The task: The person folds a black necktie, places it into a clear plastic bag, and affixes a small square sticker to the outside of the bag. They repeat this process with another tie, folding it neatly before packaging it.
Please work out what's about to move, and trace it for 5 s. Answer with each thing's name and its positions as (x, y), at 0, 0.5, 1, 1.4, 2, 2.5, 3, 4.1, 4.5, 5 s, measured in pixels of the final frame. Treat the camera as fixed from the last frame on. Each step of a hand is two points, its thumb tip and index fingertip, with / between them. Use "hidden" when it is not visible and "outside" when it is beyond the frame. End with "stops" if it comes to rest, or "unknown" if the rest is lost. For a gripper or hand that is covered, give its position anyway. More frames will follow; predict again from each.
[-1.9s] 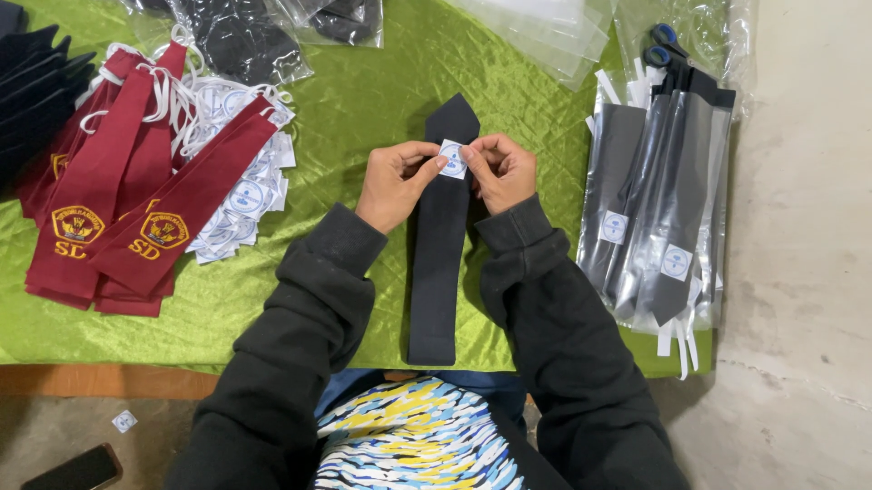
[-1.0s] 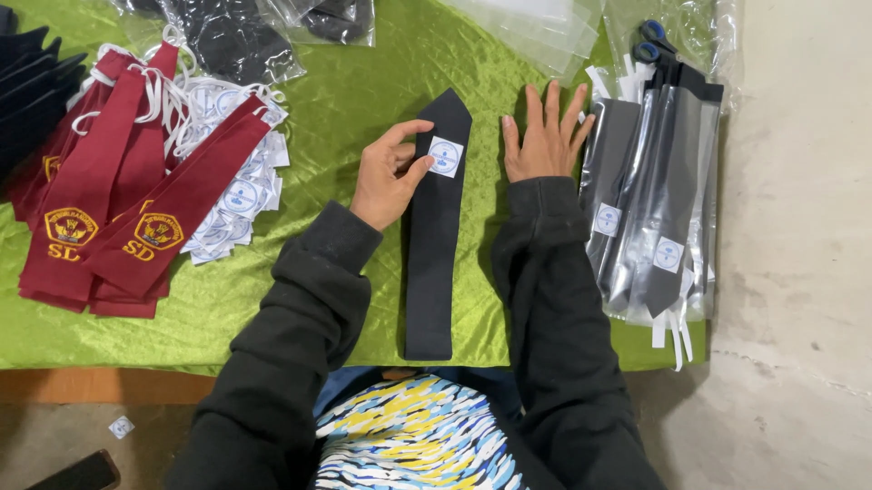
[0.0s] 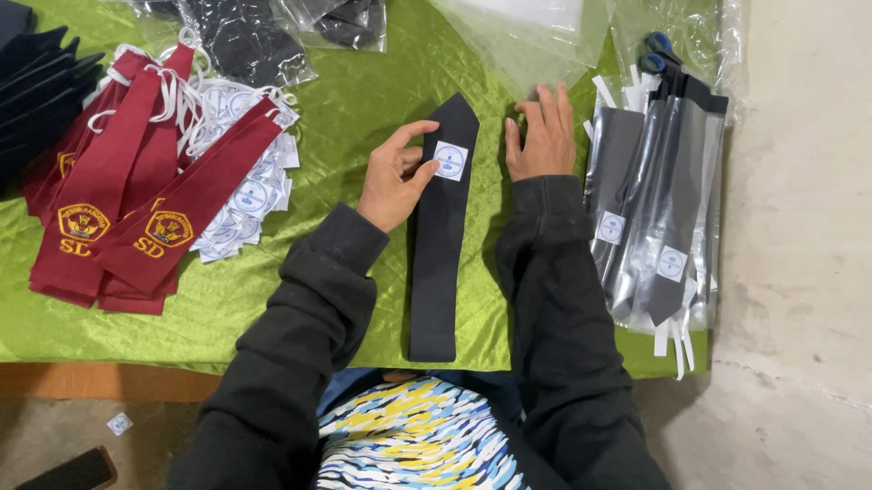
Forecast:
small square white sticker with blue logo: (450, 161) (450, 162) (450, 165) (456, 173) (451, 170) (451, 171) (454, 182) (451, 179) (442, 180) (442, 175)
clear plastic bag: (525, 41) (528, 41) (501, 54) (504, 63) (482, 66) (488, 65) (476, 65) stops
left hand: (438, 161)/(439, 127) (439, 162)/(439, 127) (439, 165)/(432, 118) (442, 171)/(438, 131) (438, 167)/(441, 136) (438, 168)/(444, 142) (446, 179)/(443, 118) (437, 181)/(443, 119) (438, 166)/(428, 106) (434, 165)/(422, 110)
right hand: (513, 120)/(518, 114) (518, 117)/(544, 86) (517, 120)/(508, 97) (492, 122)/(498, 125) (490, 125)/(509, 118) (503, 113)/(502, 115) (496, 120)/(503, 111) (462, 144)/(478, 108) (459, 149)/(475, 119) (446, 163)/(478, 163)

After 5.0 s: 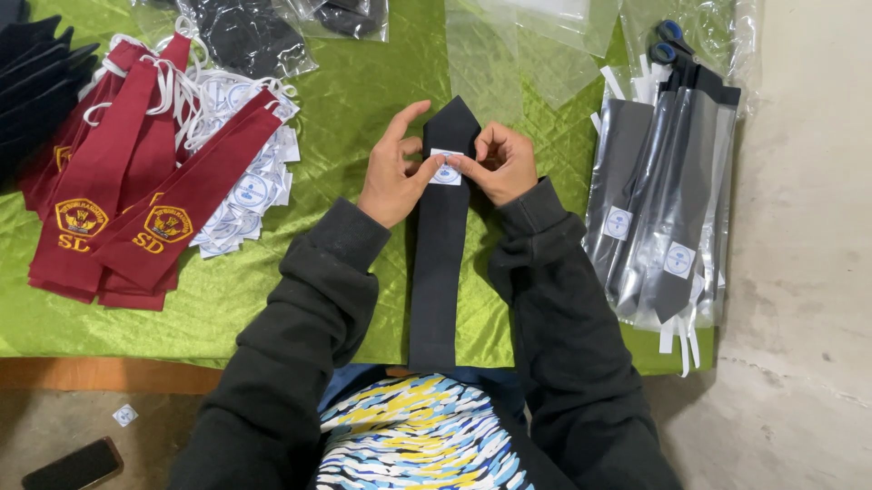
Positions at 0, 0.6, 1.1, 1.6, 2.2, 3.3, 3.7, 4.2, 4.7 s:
black necktie: (440, 237) (440, 237) (440, 240) (442, 243) (440, 264) (437, 259) (443, 248) stops
small square white sticker with blue logo: (446, 167) (447, 169) (450, 174) (453, 177) (460, 201) (456, 190) (453, 177) (450, 179) (447, 172)
left hand: (438, 157)/(426, 100) (448, 165)/(435, 107) (452, 169)/(444, 121) (454, 172)/(448, 121) (455, 194)/(469, 139) (448, 185)/(439, 119) (448, 174)/(440, 115) (442, 174)/(430, 106) (441, 169)/(440, 116)
right hand: (450, 154)/(483, 155) (515, 107)/(538, 103) (501, 108)/(525, 113) (516, 98)/(523, 105) (485, 107)/(502, 120) (473, 119)/(491, 128) (468, 126)/(487, 133) (464, 132)/(484, 140) (472, 123)/(488, 139)

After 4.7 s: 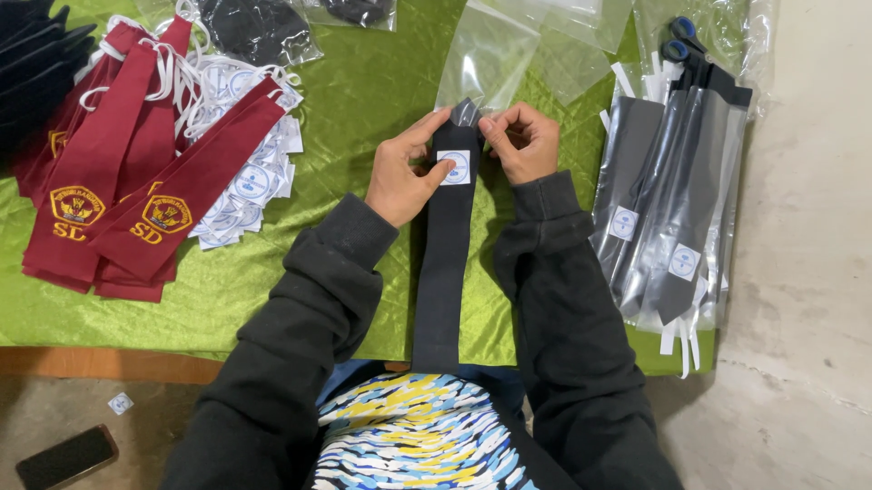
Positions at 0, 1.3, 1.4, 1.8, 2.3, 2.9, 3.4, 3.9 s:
clear plastic bag: (486, 61) (448, 59) (447, 60) (449, 51) (449, 51) (457, 57) (451, 62) (458, 68)
left hand: (448, 164)/(448, 110) (421, 131)/(430, 118) (417, 132)/(430, 123) (410, 138)/(422, 136) (426, 107)/(425, 87) (416, 115)/(429, 92) (425, 117)/(439, 95) (417, 136)/(410, 65)
right hand: (481, 117)/(496, 134) (473, 135)/(495, 114) (472, 134)/(495, 113) (472, 133)/(495, 106) (469, 135)/(497, 137) (466, 135)/(489, 144) (472, 131)/(497, 126) (469, 132)/(477, 120)

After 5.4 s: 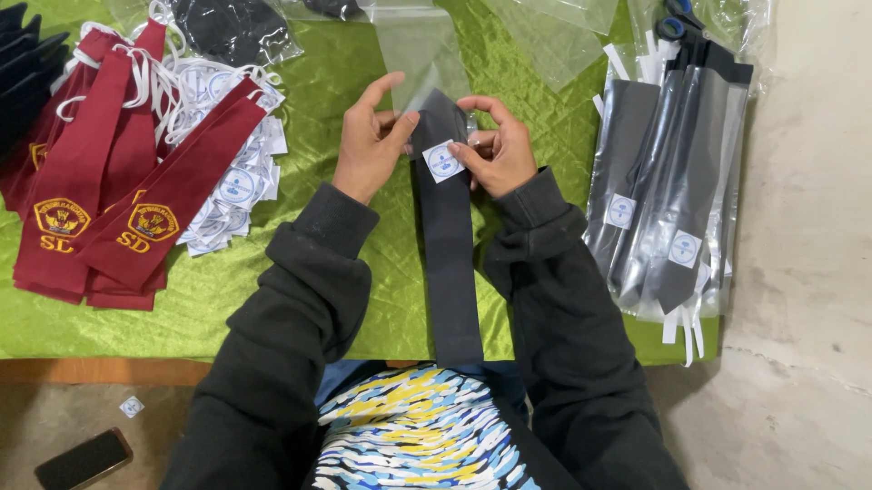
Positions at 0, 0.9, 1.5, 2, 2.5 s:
left hand: (417, 115)/(403, 74) (423, 133)/(400, 69) (417, 114)/(398, 70) (420, 119)/(402, 72) (412, 112)/(400, 72)
right hand: (449, 145)/(459, 107) (457, 162)/(468, 173) (456, 165)/(469, 186) (454, 156)/(465, 174) (458, 165)/(470, 185)

